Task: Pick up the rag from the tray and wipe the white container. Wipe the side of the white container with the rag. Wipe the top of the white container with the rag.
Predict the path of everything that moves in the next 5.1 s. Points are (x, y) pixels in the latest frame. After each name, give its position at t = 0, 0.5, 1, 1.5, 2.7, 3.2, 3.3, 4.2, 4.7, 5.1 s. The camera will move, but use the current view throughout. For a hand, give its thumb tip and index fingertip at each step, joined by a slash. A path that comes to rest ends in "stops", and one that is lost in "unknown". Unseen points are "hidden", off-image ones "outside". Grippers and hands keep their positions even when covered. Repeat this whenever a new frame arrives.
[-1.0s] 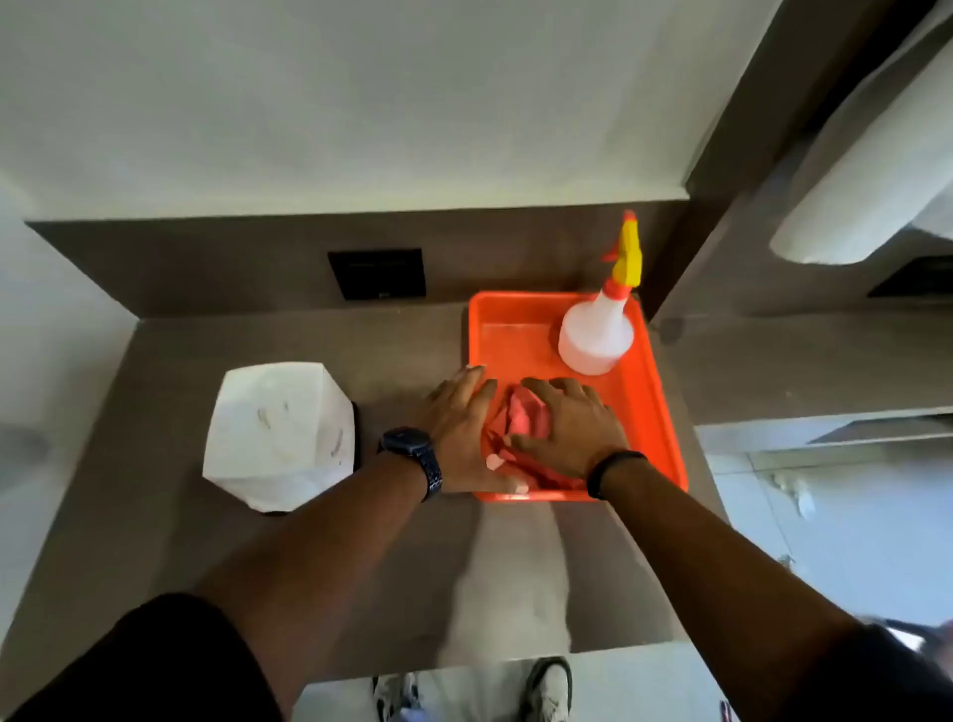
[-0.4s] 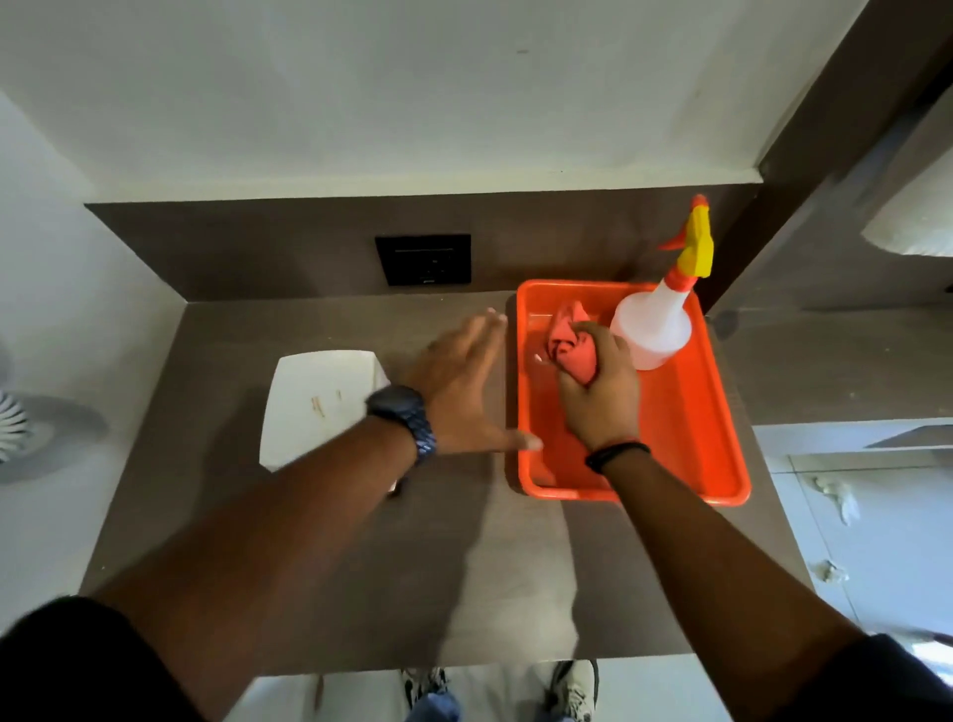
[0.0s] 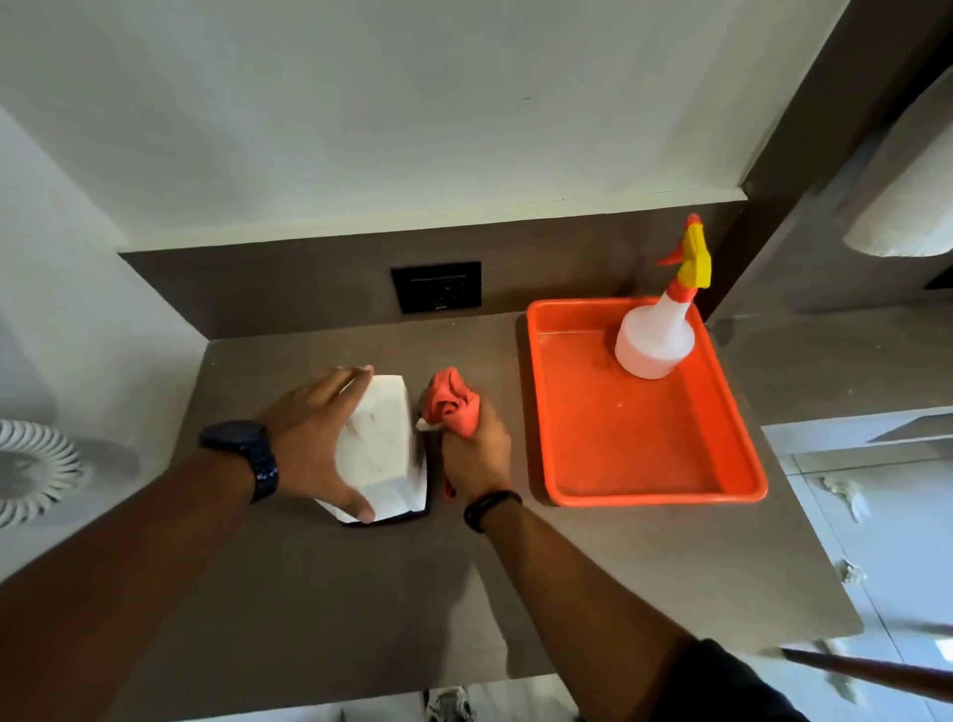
red rag: (451, 405) (416, 421) (411, 415) (410, 408) (426, 438) (425, 435) (413, 431) (427, 435) (347, 397) (343, 427)
left hand: (375, 516)/(368, 365) (379, 503)/(371, 369) (380, 500)/(371, 368) (381, 498)/(370, 371) (380, 499)/(373, 363) (380, 498)/(369, 364) (380, 496)/(370, 365) (381, 495)/(371, 364) (371, 500)/(325, 356) (363, 489)/(299, 343)
right hand: (438, 431)/(444, 387) (437, 397)/(412, 388) (417, 404)/(413, 382) (412, 402)/(409, 378) (423, 423)/(406, 413) (420, 415)/(409, 415) (413, 412)/(399, 417) (426, 412)/(414, 416) (346, 386)/(338, 365) (325, 446)/(328, 410)

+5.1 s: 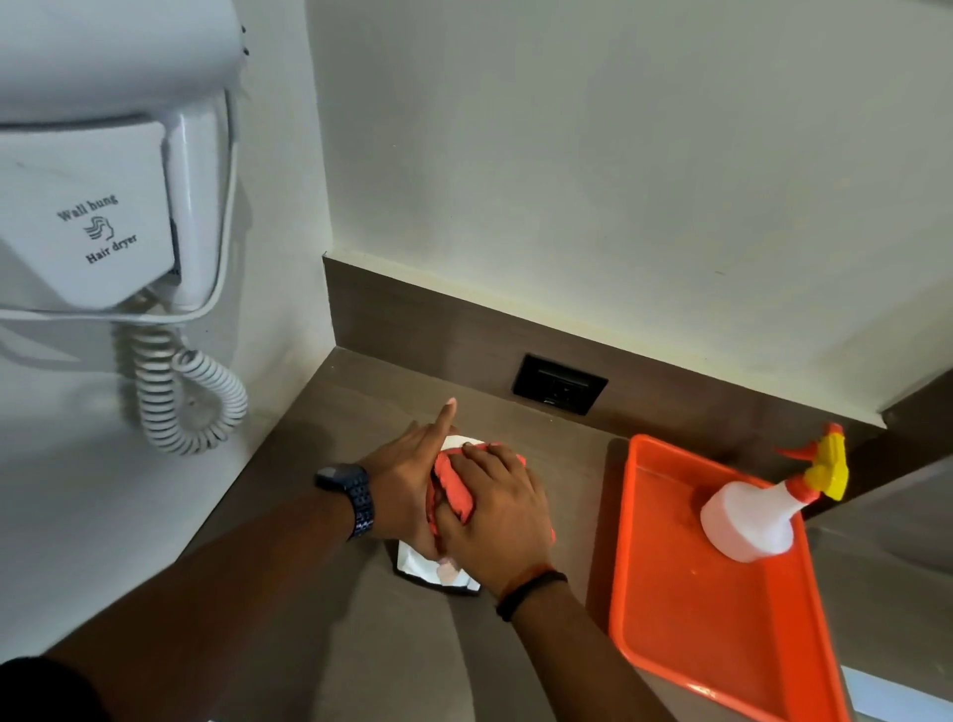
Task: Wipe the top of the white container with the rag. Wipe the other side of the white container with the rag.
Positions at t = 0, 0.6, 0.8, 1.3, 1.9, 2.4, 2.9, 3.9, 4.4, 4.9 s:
red rag: (459, 487) (477, 498) (469, 474) (468, 464) (464, 470) (466, 494) (482, 492) (505, 509) (507, 512) (500, 510)
left hand: (454, 554)/(451, 395) (454, 564)/(457, 401) (450, 559)/(453, 399) (449, 555)/(450, 394) (446, 553)/(452, 396) (445, 556)/(462, 430) (447, 557)/(463, 436) (476, 564)/(489, 442) stops
right hand: (441, 498)/(447, 463) (466, 506)/(467, 471) (461, 461)/(457, 442) (458, 456)/(456, 441) (448, 471)/(448, 460) (451, 503)/(443, 480) (480, 496)/(464, 469) (517, 489)/(515, 470) (518, 495)/(524, 466) (522, 485)/(507, 468)

